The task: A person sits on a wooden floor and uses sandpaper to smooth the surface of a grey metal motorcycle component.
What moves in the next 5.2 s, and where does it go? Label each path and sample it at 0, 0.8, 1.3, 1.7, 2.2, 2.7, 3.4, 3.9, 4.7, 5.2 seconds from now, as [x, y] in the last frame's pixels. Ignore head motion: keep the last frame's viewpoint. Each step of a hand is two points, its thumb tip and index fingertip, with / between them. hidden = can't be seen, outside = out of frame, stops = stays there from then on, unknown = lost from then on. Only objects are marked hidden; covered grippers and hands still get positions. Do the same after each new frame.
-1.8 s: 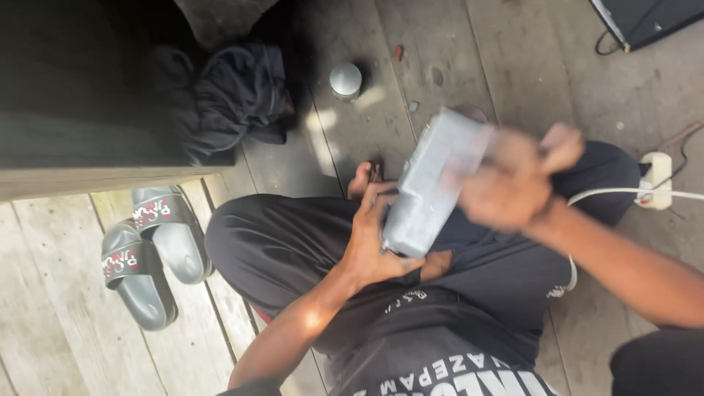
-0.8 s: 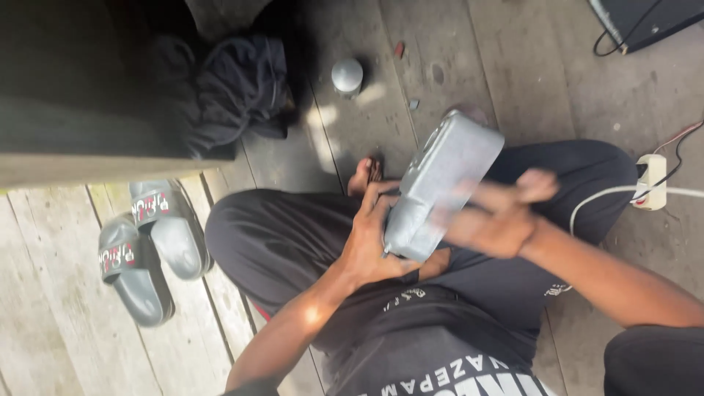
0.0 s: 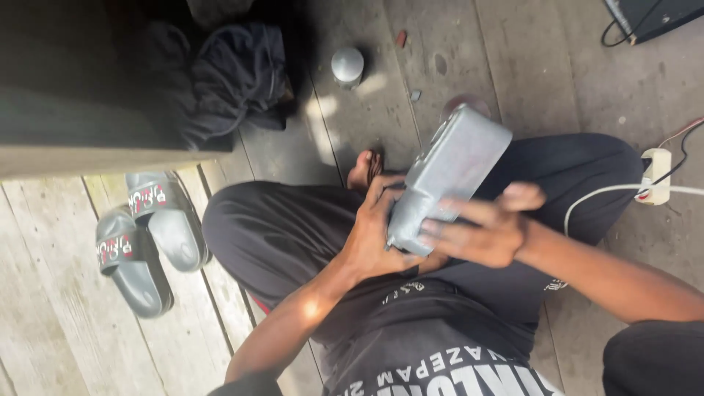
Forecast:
grey metal motorcycle component: [447, 179] [385, 140] [398, 147] [397, 146] [393, 146] [399, 170] [404, 179] [411, 172] [427, 170] [419, 173]
small grey sandpaper piece: hidden [474, 153] [442, 165] [420, 190] [444, 156] hidden hidden hidden hidden hidden
left hand: [435, 255]/[413, 196] [393, 214]/[363, 171] [400, 220]/[366, 179] [399, 218]/[367, 177] [399, 221]/[369, 171] [394, 238]/[380, 196] [393, 236]/[395, 200] [403, 235]/[394, 196] [409, 230]/[396, 187] [408, 237]/[394, 190]
right hand: [434, 229]/[420, 233] [480, 159]/[487, 139] [438, 164]/[435, 130] [422, 188]/[397, 166] [449, 158]/[447, 150] [428, 152]/[423, 150] [440, 150]/[431, 150] [439, 147]/[432, 151] [423, 216]/[417, 222] [451, 144]/[451, 155]

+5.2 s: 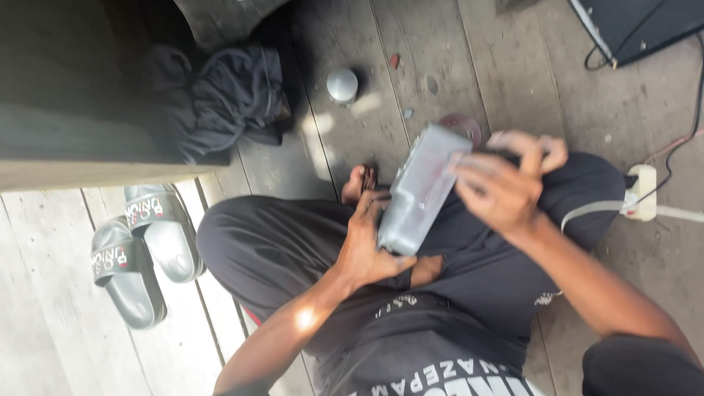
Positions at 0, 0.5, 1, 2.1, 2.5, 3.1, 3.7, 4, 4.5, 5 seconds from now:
grey metal motorcycle component: [421, 189] [419, 184] [422, 189] [408, 181] [411, 175] [410, 188] [409, 189] stops
left hand: [411, 251]/[397, 206] [409, 248]/[393, 203] [408, 248]/[395, 206] [412, 240]/[383, 198] [409, 234]/[383, 205] [409, 239]/[384, 219] [401, 245]/[386, 217] stops
right hand: [452, 163]/[452, 173] [437, 187]/[441, 199] [429, 201]/[437, 191] [425, 189]/[426, 202] [408, 200]/[397, 208] [429, 162]/[423, 166] [412, 212]/[398, 215] [418, 187]/[422, 193] [441, 172]/[429, 159] [436, 181]/[418, 169]

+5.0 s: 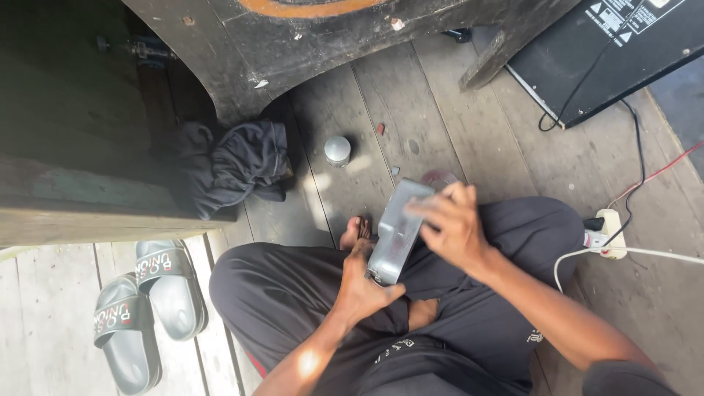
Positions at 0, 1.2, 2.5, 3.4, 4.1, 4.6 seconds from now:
left hand: [397, 282]/[383, 253] [395, 281]/[383, 246] [393, 277]/[379, 240] [398, 276]/[372, 236] [401, 289]/[377, 247] [398, 288]/[372, 254]
right hand: [423, 219]/[406, 209] [417, 226]/[399, 214] [413, 241]/[416, 236] [411, 231]/[419, 228] [426, 214]/[415, 211] [424, 214]/[414, 208]

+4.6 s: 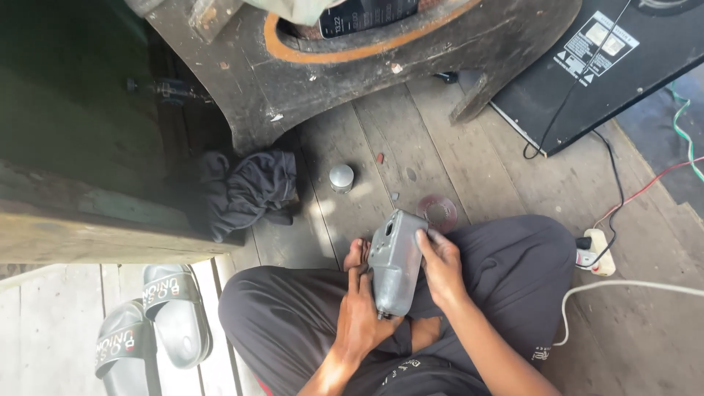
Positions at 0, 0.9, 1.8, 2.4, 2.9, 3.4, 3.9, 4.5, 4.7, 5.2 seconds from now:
grey metal motorcycle component: [397, 263] [396, 262] [389, 262] [382, 257] [389, 257] [389, 258] [381, 257] [374, 242] [382, 241] [386, 243]
small grey sandpaper piece: hidden hidden hidden hidden hidden hidden [419, 236] [413, 246] [400, 247] [401, 256]
left hand: [399, 309]/[373, 276] [397, 310]/[374, 270] [374, 271]/[381, 266] [360, 255]/[366, 242] [367, 252]/[363, 243] [367, 254]/[368, 245] [356, 247]/[360, 252] [368, 247]/[365, 246] [368, 242]/[385, 263] [369, 243]/[387, 266]
right hand: [420, 237]/[411, 231] [409, 257]/[401, 251] [403, 253]/[392, 248] [393, 246]/[393, 256] [410, 226]/[415, 256] [400, 229]/[408, 256] [430, 219]/[411, 239] [413, 239]/[404, 230] [406, 247]/[388, 228] [412, 253]/[409, 236]

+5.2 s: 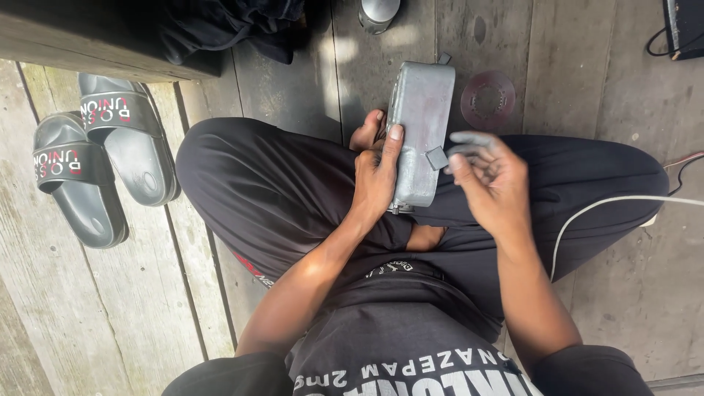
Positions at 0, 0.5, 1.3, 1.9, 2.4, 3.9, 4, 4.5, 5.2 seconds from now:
grey metal motorcycle component: [420, 134] [419, 140] [426, 168] [421, 169] [423, 173] [410, 158] [413, 164] [423, 178] [421, 176]
small grey sandpaper piece: [437, 158] [428, 175] hidden hidden hidden hidden hidden hidden hidden
left hand: [401, 130]/[408, 163] [408, 144]/[403, 152] [430, 173]/[396, 199] [413, 172]/[396, 182] [419, 175]/[393, 190] [401, 162]/[401, 149] [402, 166]/[391, 188] [412, 180]/[403, 192] [413, 177]/[392, 197]
right hand: [455, 159]/[457, 134] [422, 172]/[427, 166] [430, 126]/[430, 141] [426, 169]/[422, 159] [445, 147]/[435, 140] [423, 187]/[412, 179] [432, 170]/[428, 162] [447, 143]/[435, 140] [448, 142]/[438, 136]

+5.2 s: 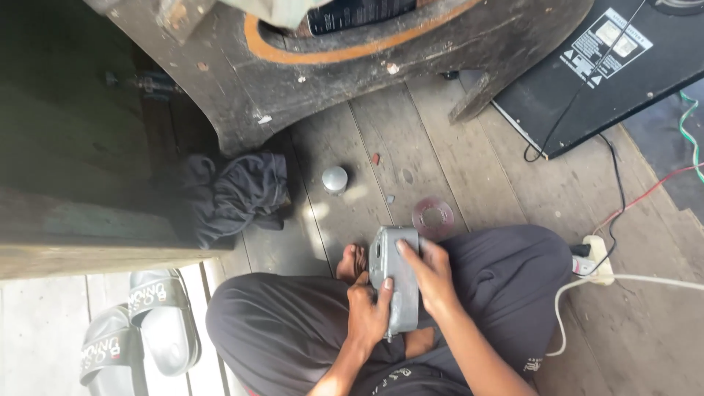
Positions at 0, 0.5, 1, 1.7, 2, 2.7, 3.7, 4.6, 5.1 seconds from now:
grey metal motorcycle component: [396, 279] [391, 276] [390, 276] [388, 273] [391, 276] [386, 279] [383, 274] [365, 260] [369, 255]
left hand: [388, 282]/[380, 302] [380, 277]/[383, 290] [380, 276]/[379, 293] [379, 276]/[380, 287] [382, 277]/[380, 291] [376, 278]/[376, 278] [370, 277]/[376, 280] [352, 262]/[349, 250] [358, 256]/[365, 257]
right hand: [402, 250]/[397, 247] [400, 281]/[396, 272] [399, 273]/[405, 259] [394, 288]/[388, 284] [398, 276]/[392, 260] [394, 267]/[383, 259] [399, 277]/[394, 266] [381, 279]/[382, 267] [391, 283]/[390, 277]

